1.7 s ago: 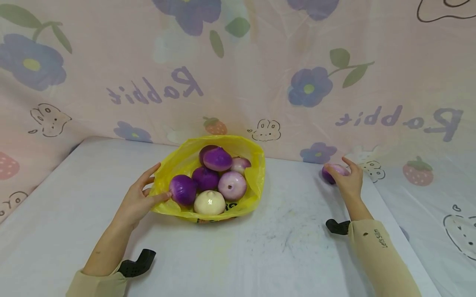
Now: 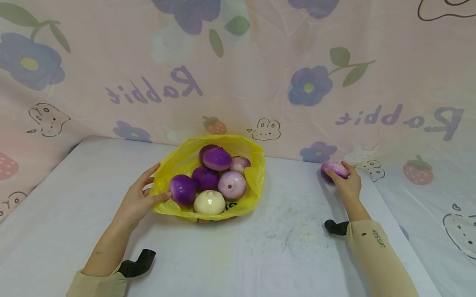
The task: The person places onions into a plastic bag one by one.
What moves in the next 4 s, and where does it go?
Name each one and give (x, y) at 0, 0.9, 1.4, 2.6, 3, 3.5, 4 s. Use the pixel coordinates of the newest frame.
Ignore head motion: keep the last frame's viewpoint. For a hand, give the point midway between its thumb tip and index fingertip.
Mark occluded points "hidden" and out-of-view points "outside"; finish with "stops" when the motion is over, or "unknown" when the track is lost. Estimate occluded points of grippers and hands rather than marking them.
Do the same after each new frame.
purple and white onion: (335, 172) (328, 166) (322, 164) (304, 160) (298, 158) (291, 156) (284, 152)
right hand: (340, 164) (334, 160) (326, 159) (307, 154) (301, 153) (295, 152) (288, 148)

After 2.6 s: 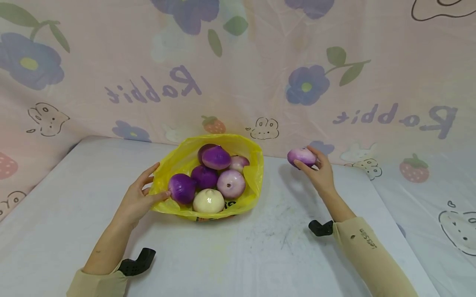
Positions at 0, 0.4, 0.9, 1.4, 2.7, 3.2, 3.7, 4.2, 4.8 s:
purple and white onion: (302, 158) (296, 156) (289, 154) (282, 150) (254, 141) (238, 146) (219, 152) (203, 154) (192, 157)
right hand: (305, 153) (299, 152) (293, 150) (286, 147) (258, 138) (240, 143) (222, 147) (205, 151) (190, 153)

